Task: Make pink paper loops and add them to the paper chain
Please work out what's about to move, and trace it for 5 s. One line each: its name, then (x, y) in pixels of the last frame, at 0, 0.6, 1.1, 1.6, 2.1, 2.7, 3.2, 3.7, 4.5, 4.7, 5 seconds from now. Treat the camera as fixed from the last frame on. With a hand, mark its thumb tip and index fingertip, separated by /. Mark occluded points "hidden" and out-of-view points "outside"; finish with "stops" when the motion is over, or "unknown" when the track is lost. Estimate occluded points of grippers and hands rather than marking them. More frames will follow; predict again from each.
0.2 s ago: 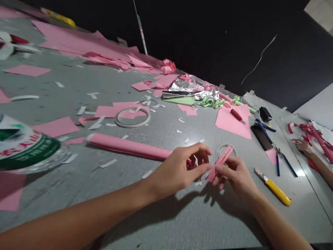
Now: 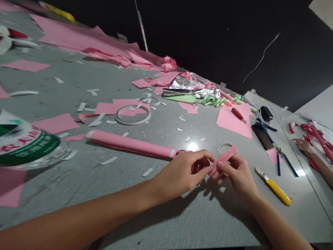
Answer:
pink paper strip: (223, 160) (222, 161) (219, 161) (216, 160) (218, 172) (214, 164) (213, 164) (219, 162) (217, 155) stops
left hand: (215, 168)/(215, 169) (213, 167)/(213, 168) (208, 165)/(213, 168) (209, 158)/(212, 156) (208, 165)/(215, 168) (209, 160)/(211, 163) (211, 159)/(211, 163) (206, 156)/(208, 163) (206, 155)/(212, 155) (206, 156)/(212, 157) (205, 156)/(211, 158)
right hand: (216, 163)/(215, 165) (218, 161)/(217, 158) (220, 162)/(222, 160) (220, 163)/(222, 162) (215, 167)/(212, 171) (216, 165)/(211, 168) (214, 167)/(208, 168) (214, 169)/(211, 164) (227, 161)/(222, 160) (228, 161)/(222, 163) (226, 161)/(223, 160)

